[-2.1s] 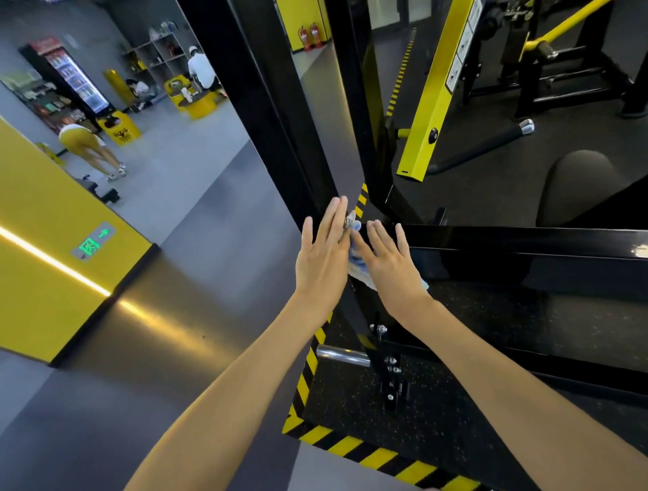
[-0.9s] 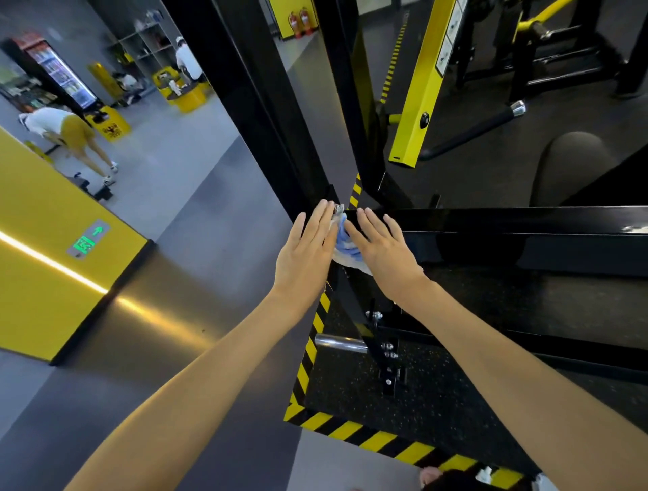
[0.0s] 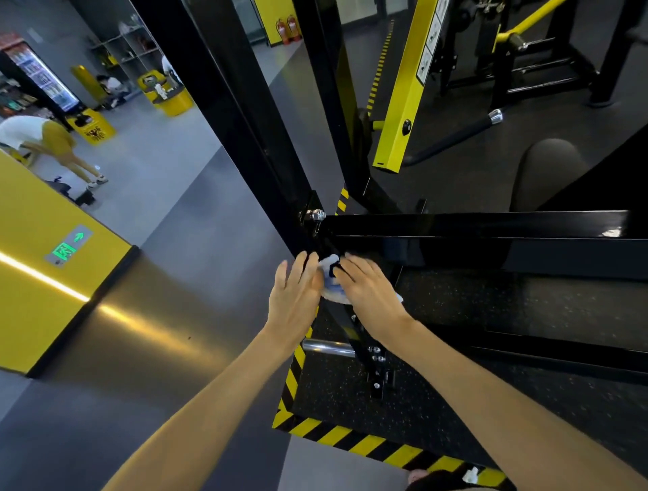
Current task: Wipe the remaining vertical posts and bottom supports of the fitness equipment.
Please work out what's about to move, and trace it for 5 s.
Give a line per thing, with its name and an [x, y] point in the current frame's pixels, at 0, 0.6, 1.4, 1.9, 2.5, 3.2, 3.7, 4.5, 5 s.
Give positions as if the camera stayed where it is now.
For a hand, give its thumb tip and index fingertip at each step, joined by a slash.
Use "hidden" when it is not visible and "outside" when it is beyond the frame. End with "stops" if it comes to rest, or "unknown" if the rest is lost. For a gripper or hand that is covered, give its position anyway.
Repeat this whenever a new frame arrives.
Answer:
blue and white striped cloth: [332, 281] [334, 282] [347, 312] [337, 301] [341, 290] [352, 286] [356, 281] [380, 323] [333, 292]
left hand: [303, 286]/[315, 267] [305, 265]/[320, 248] [295, 294]/[321, 267] [288, 295]/[313, 251] [320, 300]/[308, 265] [332, 295]/[319, 262] [343, 294]/[316, 257] [366, 317]/[354, 311] [327, 300]/[325, 295]
right hand: [364, 309]/[349, 281] [360, 296]/[345, 289] [364, 307]/[349, 293] [353, 304]/[335, 286] [355, 299]/[341, 275] [368, 292]/[355, 268] [373, 291]/[357, 270] [388, 311]/[368, 296] [351, 299]/[333, 280]

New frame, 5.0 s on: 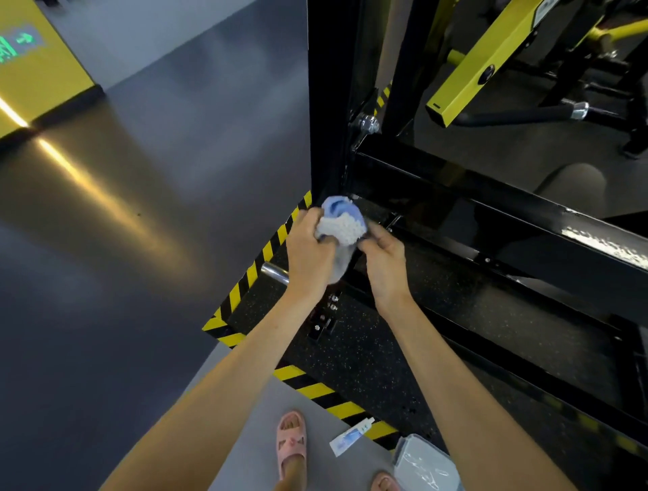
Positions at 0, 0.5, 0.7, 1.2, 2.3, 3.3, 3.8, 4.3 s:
blue and white striped cloth: [342, 229] [351, 190] [344, 224] [346, 201] [332, 258] [345, 231] [352, 227] [336, 322]
left hand: [330, 235]/[333, 229] [330, 199]/[336, 198] [331, 229]/[340, 226] [327, 204]/[336, 206] [319, 249]/[327, 253] [331, 229]/[330, 230] [341, 232]/[339, 226] [325, 306]/[332, 304]
right hand: [359, 244]/[348, 215] [360, 213]/[365, 181] [351, 243]/[353, 215] [352, 229]/[351, 198] [338, 267]/[327, 265] [343, 260]/[332, 238] [350, 246]/[339, 235] [350, 333]/[338, 315]

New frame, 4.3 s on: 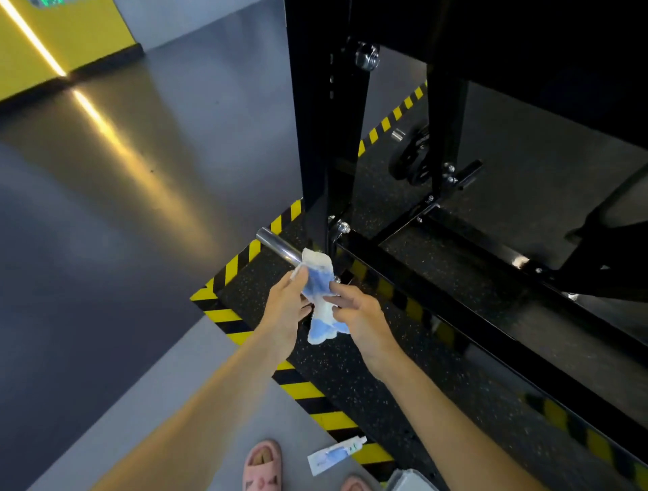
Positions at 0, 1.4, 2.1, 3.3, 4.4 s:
blue and white striped cloth: [321, 296] [346, 264] [344, 269] [349, 261] [325, 291]
left hand: [308, 271]/[319, 270] [340, 289]/[342, 242] [329, 272]/[346, 230] [340, 263]/[354, 223] [307, 291]/[320, 271]
right hand: [337, 315]/[325, 287] [366, 282]/[358, 256] [364, 285]/[361, 245] [367, 301]/[363, 262] [336, 305]/[329, 294]

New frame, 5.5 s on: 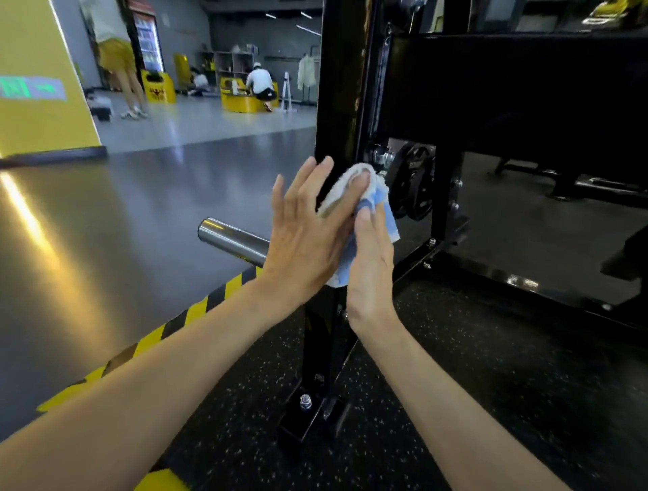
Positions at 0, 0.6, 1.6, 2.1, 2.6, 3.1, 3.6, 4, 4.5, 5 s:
blue and white striped cloth: [361, 213] [358, 241] [293, 372] [151, 381] hidden hidden hidden hidden hidden hidden
left hand: [355, 218]/[356, 171] [349, 210]/[358, 184] [247, 328]/[255, 327] [123, 304]/[146, 300] unknown
right hand: [357, 208]/[349, 185] [385, 218]/[346, 216] [296, 354]/[308, 349] [163, 402]/[207, 335] unknown

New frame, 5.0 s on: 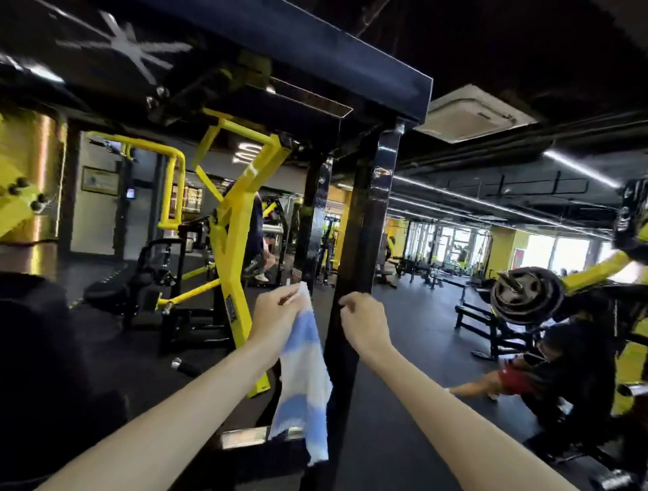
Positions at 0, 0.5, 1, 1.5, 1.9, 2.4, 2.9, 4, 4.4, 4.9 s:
blue and white striped cloth: [302, 375] [322, 276] [334, 237] [337, 235] [348, 186] [344, 213] [336, 284] [321, 362] [317, 360] [313, 397]
left hand: [307, 295]/[309, 301] [351, 238]/[352, 211] [355, 222]/[359, 204] [359, 199]/[363, 181] [372, 157]/[376, 143] [370, 167]/[371, 147] [361, 260]/[356, 235] [335, 343]/[332, 319] [339, 352]/[334, 327] [330, 397]/[335, 379]
right hand: [349, 310]/[340, 306] [371, 248]/[378, 215] [374, 237]/[376, 210] [374, 232]/[374, 203] [385, 225]/[380, 200] [383, 204]/[383, 169] [384, 244]/[386, 209] [356, 364]/[355, 325] [352, 359]/[354, 326] [347, 366]/[354, 327]

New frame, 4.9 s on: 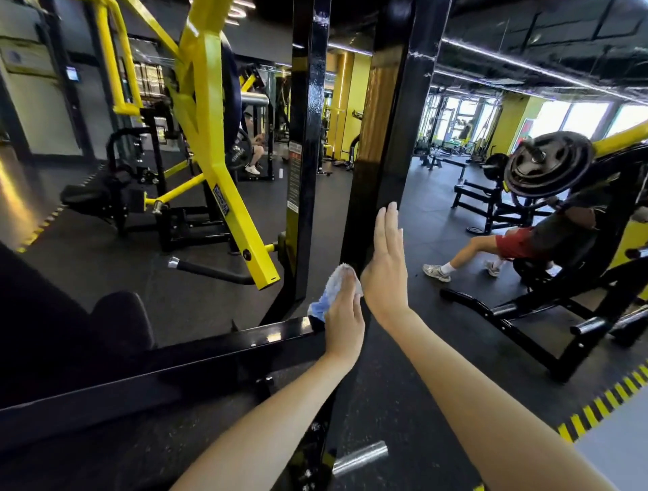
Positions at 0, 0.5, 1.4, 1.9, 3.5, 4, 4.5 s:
blue and white striped cloth: [332, 294] [294, 278] [313, 332] [317, 327] [326, 328] [327, 469] [323, 412]
left hand: [353, 292]/[357, 273] [277, 241]/[284, 238] [340, 345]/[335, 325] [336, 331]/[338, 327] [351, 331]/[341, 314] [328, 429]/[327, 432] [315, 390]/[311, 384]
right hand: [376, 258]/[385, 209] [376, 329]/[371, 276] [370, 329]/[366, 281] [374, 323]/[368, 281] [380, 325]/[367, 283] [383, 332]/[370, 285] [376, 403]/[360, 355]

